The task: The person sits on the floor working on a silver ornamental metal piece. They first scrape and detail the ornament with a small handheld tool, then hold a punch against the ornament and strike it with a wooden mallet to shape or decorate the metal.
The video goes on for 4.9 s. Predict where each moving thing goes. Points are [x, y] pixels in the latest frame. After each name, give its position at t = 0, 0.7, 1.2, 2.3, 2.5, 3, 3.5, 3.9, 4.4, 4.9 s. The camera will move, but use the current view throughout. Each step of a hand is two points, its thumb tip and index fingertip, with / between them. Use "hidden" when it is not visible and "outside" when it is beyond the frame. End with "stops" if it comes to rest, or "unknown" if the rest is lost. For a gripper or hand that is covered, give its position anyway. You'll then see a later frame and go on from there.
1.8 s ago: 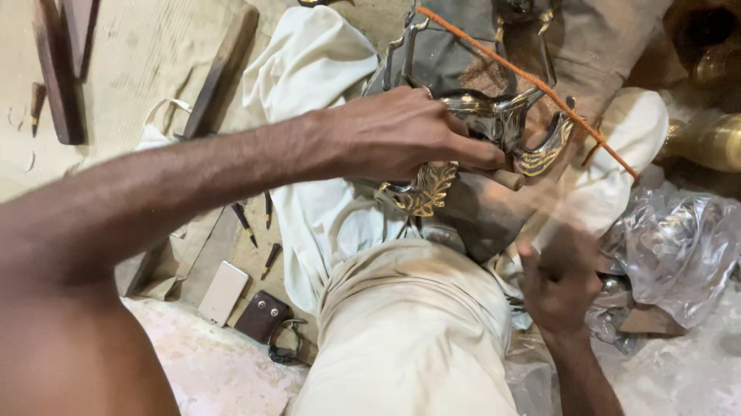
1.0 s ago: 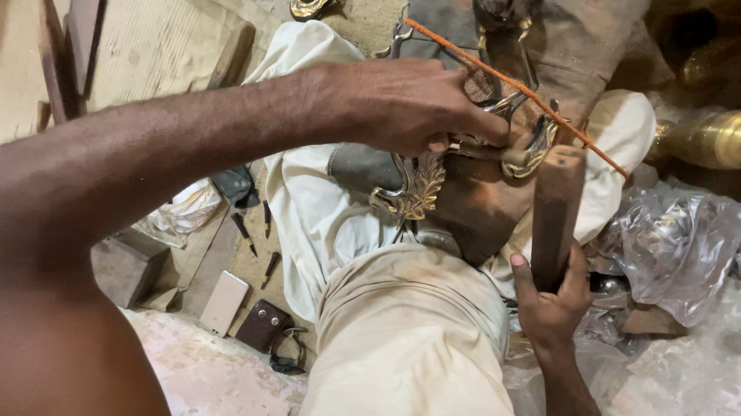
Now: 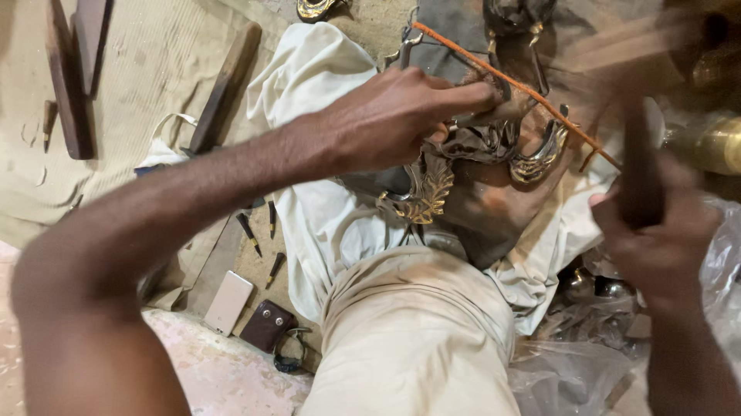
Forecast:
wooden mallet stick: [640, 150] [436, 47] [402, 100] [490, 41] [522, 45] [616, 107] [573, 158] [561, 183] [680, 220] [588, 129]
metal punch: [477, 112] [392, 114] hidden [399, 96] [405, 92] [455, 106] [475, 125] [487, 144] [487, 156] [453, 127]
left hand: [439, 124]/[487, 105] [412, 132]/[386, 97] [408, 137]/[382, 112] [416, 124]/[392, 75] [415, 122]/[404, 71] [419, 131]/[456, 89] [426, 139]/[487, 109] [421, 143]/[496, 121] [413, 142]/[491, 137] [421, 134]/[475, 118]
right hand: [598, 201]/[640, 172] [582, 87]/[541, 32] [548, 109]/[502, 21] [639, 109]/[600, 33] [632, 132]/[609, 47] [609, 184]/[655, 112] [583, 221]/[627, 189] [559, 230]/[604, 201] [589, 219]/[609, 215] [658, 168]/[667, 155]

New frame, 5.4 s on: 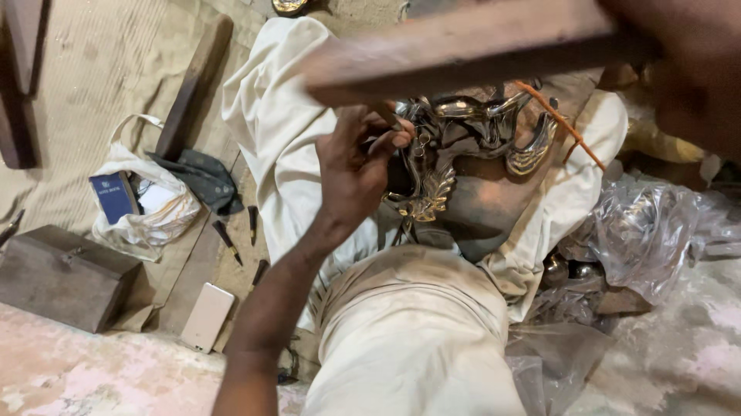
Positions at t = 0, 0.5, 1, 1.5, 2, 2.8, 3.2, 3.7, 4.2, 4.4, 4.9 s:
wooden mallet stick: [486, 52] [341, 105] [341, 117] [407, 114] [374, 163] [428, 98] [451, 100] [546, 103] [517, 156] [575, 163] [520, 200]
metal punch: [386, 116] [363, 147] hidden hidden hidden hidden [412, 138] [434, 122] [446, 133] [456, 140] [471, 169]
left hand: [393, 131]/[390, 96] [398, 150]/[374, 142] [399, 147]/[368, 132] [402, 154]/[378, 140] [392, 163]/[381, 154] [404, 141]/[391, 106] [406, 146]/[410, 112] [409, 151]/[435, 108] [415, 155]/[458, 120] [409, 157]/[465, 122] [419, 160]/[486, 156]
right hand: [575, 64]/[564, 31] [511, 87]/[485, 20] [507, 108]/[477, 43] [530, 127]/[494, 66] [521, 143]/[488, 72] [538, 128]/[520, 40] [544, 138]/[540, 56] [535, 170]/[571, 107] [527, 212]/[570, 160] [523, 222]/[564, 175] [510, 245]/[546, 221]

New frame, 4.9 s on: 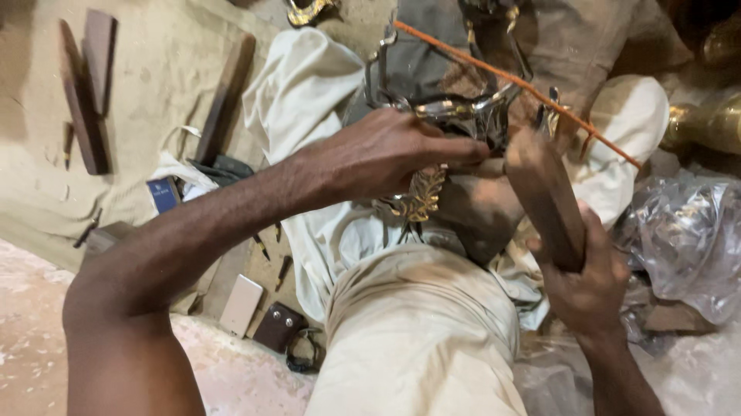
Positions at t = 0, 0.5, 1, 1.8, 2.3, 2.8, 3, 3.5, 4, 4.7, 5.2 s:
wooden mallet stick: [548, 199] [569, 187] [502, 86] [391, 112] [338, 140] [459, 100] [504, 95] [565, 217] [558, 240] [712, 127] [537, 67]
metal punch: [477, 168] [460, 153] [369, 131] [393, 152] [394, 145] [396, 137] [415, 129] [467, 174] [477, 214] [469, 150] [445, 131]
left hand: [425, 160]/[492, 153] [420, 137]/[473, 131] [399, 151]/[366, 111] [411, 158]/[395, 134] [405, 162]/[380, 150] [410, 155]/[390, 115] [409, 155]/[412, 117] [415, 165]/[487, 161] [446, 177]/[483, 195] [416, 152]/[473, 126] [429, 165]/[437, 125]
right hand: [535, 248]/[577, 222] [542, 230]/[590, 200] [590, 121]/[594, 54] [529, 91]/[490, 32] [511, 122]/[489, 68] [593, 124]/[570, 76] [603, 159]/[606, 94] [548, 240]/[598, 217] [554, 247]/[593, 235] [629, 167]/[668, 141] [640, 138]/[580, 88]

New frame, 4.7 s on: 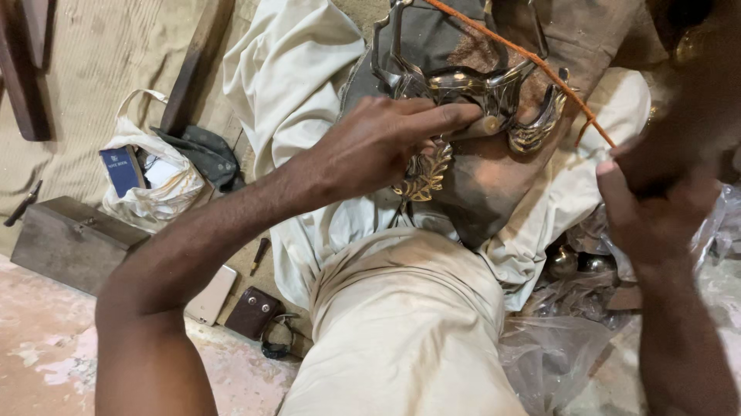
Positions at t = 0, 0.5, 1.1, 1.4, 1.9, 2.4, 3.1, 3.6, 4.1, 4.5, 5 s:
wooden mallet stick: [689, 121] [538, 50] [378, 87] [362, 127] [391, 131] [388, 84] [491, 81] [525, 94] [571, 131] [545, 130] [522, 89]
metal punch: [465, 132] [442, 111] [395, 137] [394, 136] [393, 134] [392, 132] [421, 116] [424, 106] [465, 132] [397, 119] [408, 138]
left hand: [410, 132]/[473, 107] [422, 146]/[436, 104] [417, 148]/[392, 125] [412, 160]/[374, 139] [409, 152]/[397, 145] [417, 142]/[390, 125] [415, 141]/[419, 89] [421, 144]/[433, 87] [415, 148]/[470, 111] [411, 152]/[408, 93] [411, 155]/[409, 107]
right hand: [610, 156]/[650, 133] [630, 127]/[579, 74] [540, 66]/[485, 10] [501, 110]/[470, 43] [523, 109]/[479, 48] [546, 97]/[504, 12] [603, 118]/[587, 43] [603, 147]/[612, 88] [568, 168]/[604, 140] [564, 177]/[589, 143] [606, 108]/[613, 81]

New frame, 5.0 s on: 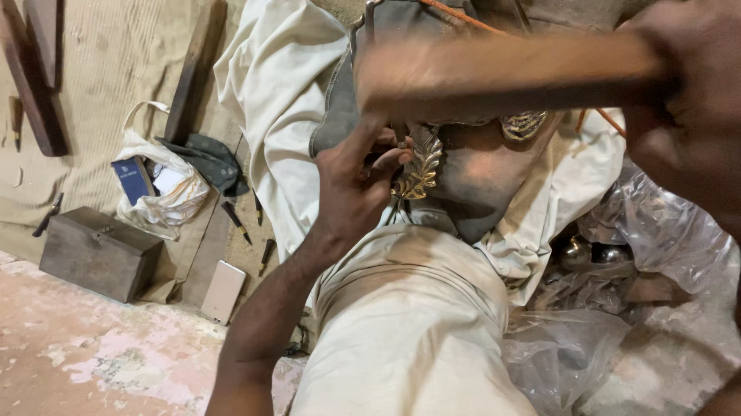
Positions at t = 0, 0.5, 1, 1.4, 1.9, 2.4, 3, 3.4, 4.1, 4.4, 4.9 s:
wooden mallet stick: [515, 75] [573, 45] [484, 41] [522, 69] [439, 94] [417, 75] [505, 77] [557, 141] [506, 210] [571, 222] [619, 173]
metal punch: [401, 133] [409, 127] [407, 130] [332, 100] [363, 111] [393, 121] [417, 98] [450, 128] [459, 158] [471, 154] [461, 126]
left hand: [406, 150]/[399, 102] [412, 163]/[407, 100] [412, 159]/[409, 108] [378, 129]/[357, 99] [394, 131]/[350, 106] [395, 130]/[376, 85] [403, 127]/[422, 67] [392, 138]/[460, 103] [427, 138]/[491, 151] [420, 137]/[493, 138] [419, 128]/[486, 103]
right hand: [607, 88]/[611, 60] [590, 106]/[601, 33] [561, 109]/[561, 53] [589, 115]/[614, 73] [564, 103]/[562, 56] [552, 108]/[546, 27] [535, 144]/[570, 74] [498, 202]/[543, 168] [490, 243]/[539, 217] [509, 235]/[532, 240] [525, 221]/[565, 195]

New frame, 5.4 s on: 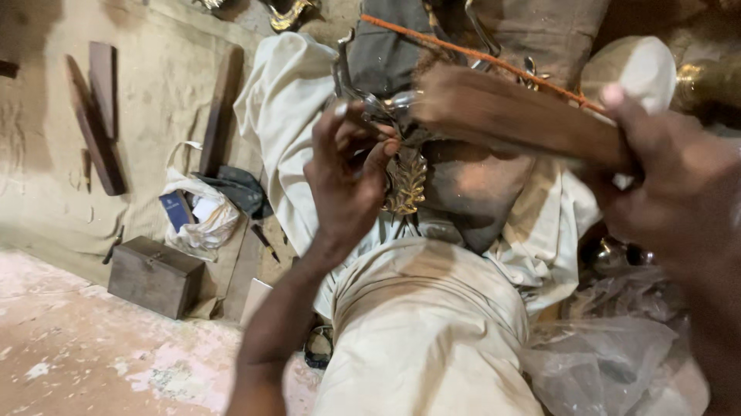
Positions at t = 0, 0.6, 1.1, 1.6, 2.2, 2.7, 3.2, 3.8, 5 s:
wooden mallet stick: [527, 121] [313, 139] [467, 74] [501, 93] [530, 190] [531, 196] [625, 185] [549, 79] [394, 87]
metal punch: [365, 125] [379, 120] [392, 116] [399, 116] [449, 135] [445, 126] [456, 142] [414, 96] hidden
left hand: [390, 140]/[354, 100] [380, 151]/[356, 134] [395, 139]/[383, 91] [397, 134]/[408, 86] [403, 147]/[462, 112] [426, 141]/[480, 115] [399, 138]/[472, 128] [406, 130]/[414, 74] [397, 126]/[375, 99]
right hand: [570, 169]/[608, 98] [503, 115]/[445, 45] [560, 118]/[565, 29] [558, 157]/[577, 71] [509, 256]/[557, 209] [506, 250]/[550, 210] [528, 238]/[544, 233] [603, 150]/[625, 80] [539, 67]/outside

